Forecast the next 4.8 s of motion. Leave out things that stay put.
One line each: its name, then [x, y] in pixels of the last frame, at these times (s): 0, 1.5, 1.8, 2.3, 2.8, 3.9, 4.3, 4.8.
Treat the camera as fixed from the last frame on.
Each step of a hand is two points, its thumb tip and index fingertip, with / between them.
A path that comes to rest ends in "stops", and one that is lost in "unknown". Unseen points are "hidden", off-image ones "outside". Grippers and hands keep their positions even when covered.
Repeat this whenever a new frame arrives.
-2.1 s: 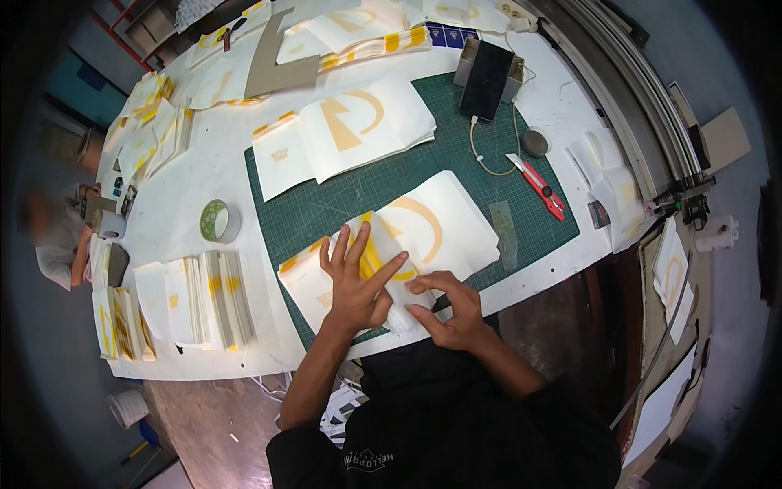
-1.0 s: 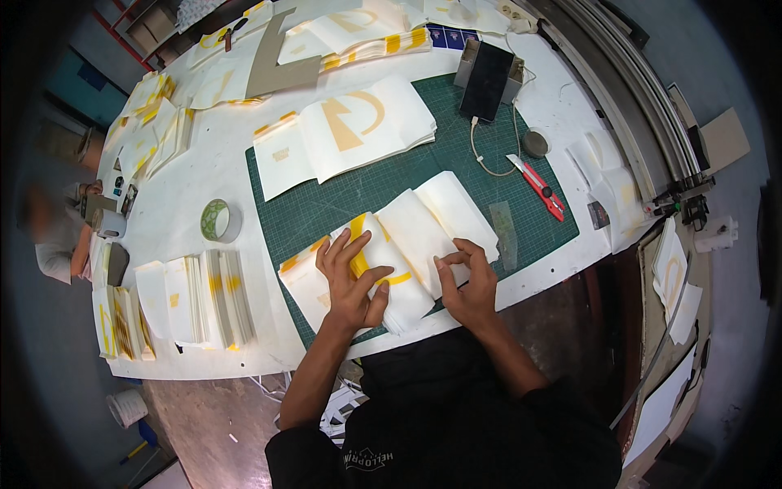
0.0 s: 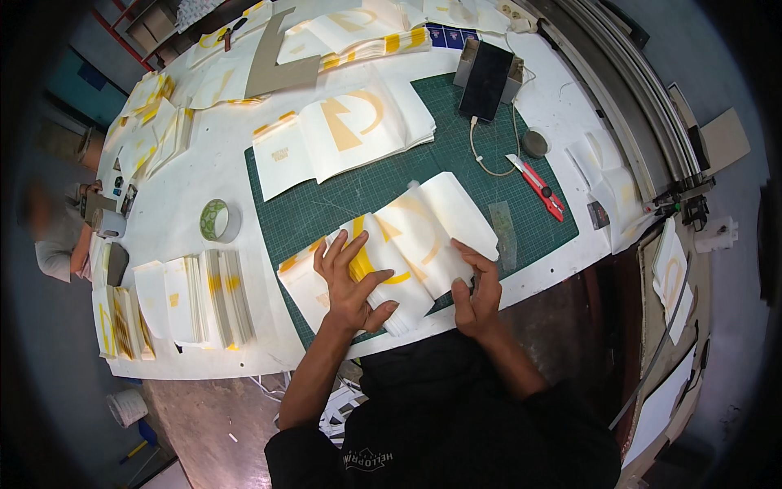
right hand: [450, 276]/[458, 256] [448, 267]/[462, 242] [415, 306]/[421, 280] [464, 251]/[478, 237] [460, 253]/[478, 237] [431, 279]/[440, 265] [470, 249]/[487, 232] [444, 274]/[455, 249]

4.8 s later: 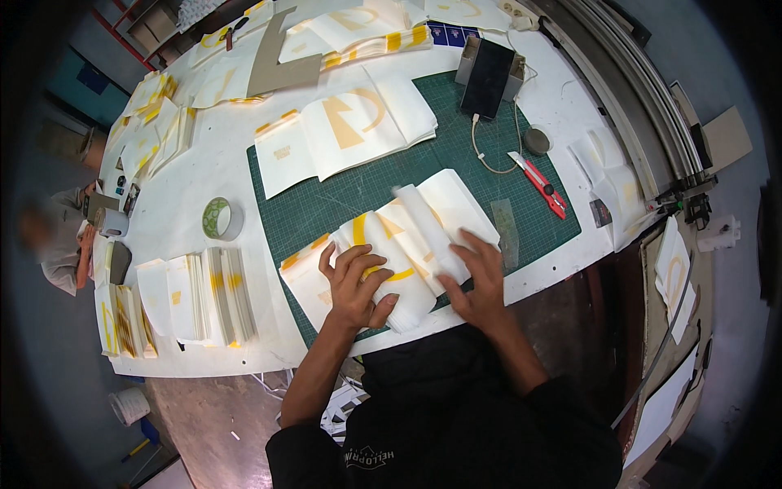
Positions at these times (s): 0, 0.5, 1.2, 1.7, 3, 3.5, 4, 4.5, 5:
right hand: [446, 271]/[457, 245] [440, 260]/[460, 230] [468, 246]/[483, 231] [467, 247]/[479, 235] [425, 301]/[429, 276] [467, 247]/[480, 233] [440, 286]/[457, 248] [429, 285]/[436, 259] [442, 287]/[451, 261]

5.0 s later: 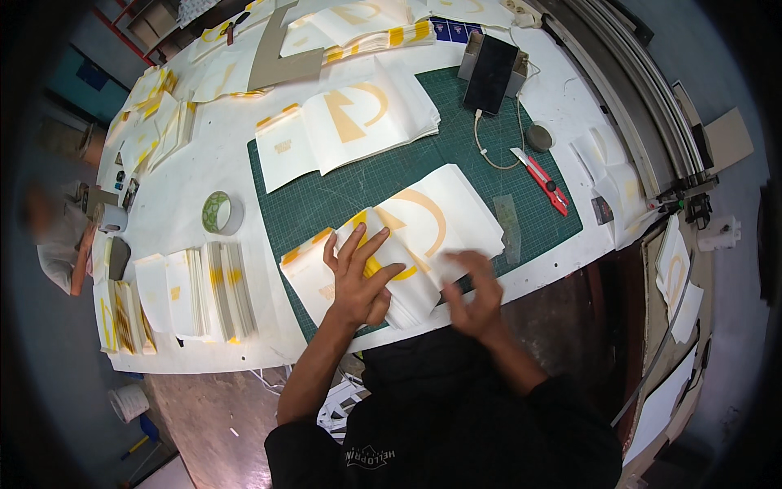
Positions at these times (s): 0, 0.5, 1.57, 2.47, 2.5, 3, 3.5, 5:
right hand: [443, 282]/[452, 256] [465, 246]/[475, 229] [482, 240]/[490, 229] [411, 299]/[416, 276] [408, 306]/[412, 284] [465, 242]/[494, 220] [533, 144]/[541, 137] [440, 267]/[448, 249]

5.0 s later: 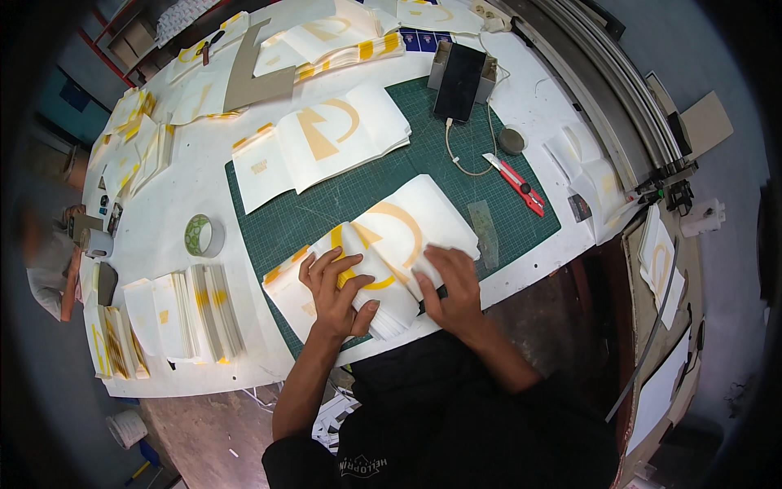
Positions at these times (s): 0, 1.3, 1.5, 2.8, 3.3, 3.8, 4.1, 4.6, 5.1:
right hand: [420, 277]/[426, 258] [437, 262]/[447, 262] [447, 252]/[451, 254] [393, 307]/[398, 293] [440, 256]/[454, 239] [426, 265]/[437, 244] [417, 283]/[422, 259] [400, 298]/[400, 280] [447, 251]/[461, 236]

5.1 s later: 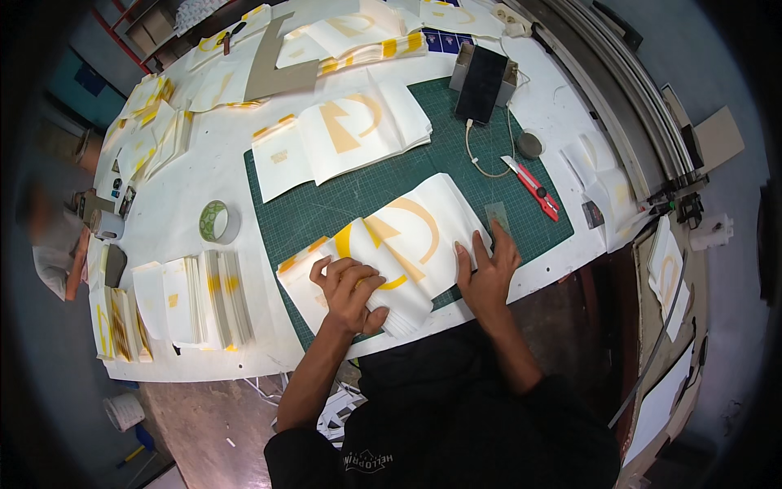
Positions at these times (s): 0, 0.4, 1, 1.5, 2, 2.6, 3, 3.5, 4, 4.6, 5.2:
right hand: [462, 250]/[477, 236] [468, 244]/[482, 234] [465, 245]/[480, 233] [488, 229]/[492, 229] [443, 264]/[451, 247] [462, 246]/[477, 233] [466, 246]/[482, 231] [485, 236]/[492, 236] [485, 239]/[490, 231] [427, 270]/[439, 245] [470, 242]/[488, 227]

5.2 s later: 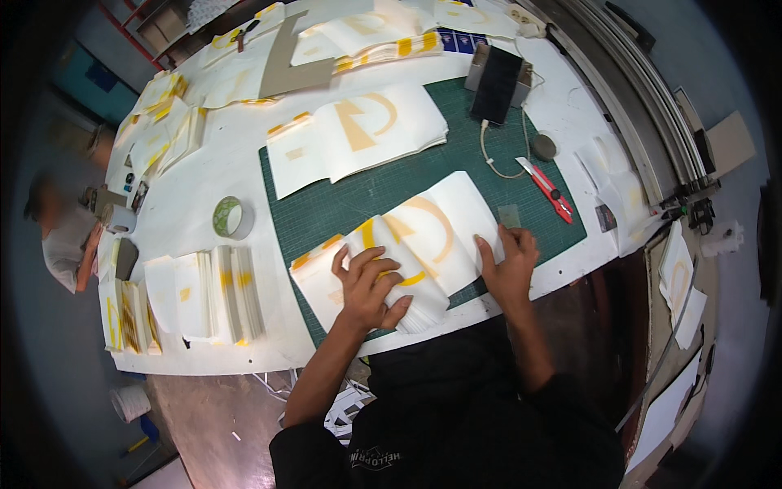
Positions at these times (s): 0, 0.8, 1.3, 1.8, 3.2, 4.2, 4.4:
left hand: [409, 294]/[397, 281] [407, 293]/[396, 282] [400, 294]/[399, 277] [403, 302]/[402, 283] [413, 302]/[400, 280] [419, 308]/[403, 280] [419, 307]/[403, 280]
right hand: [483, 243]/[502, 228] [490, 242]/[498, 225] [453, 266]/[457, 243] [486, 239]/[504, 225] [456, 269]/[460, 261] [485, 243]/[497, 237] [467, 258]/[476, 259]

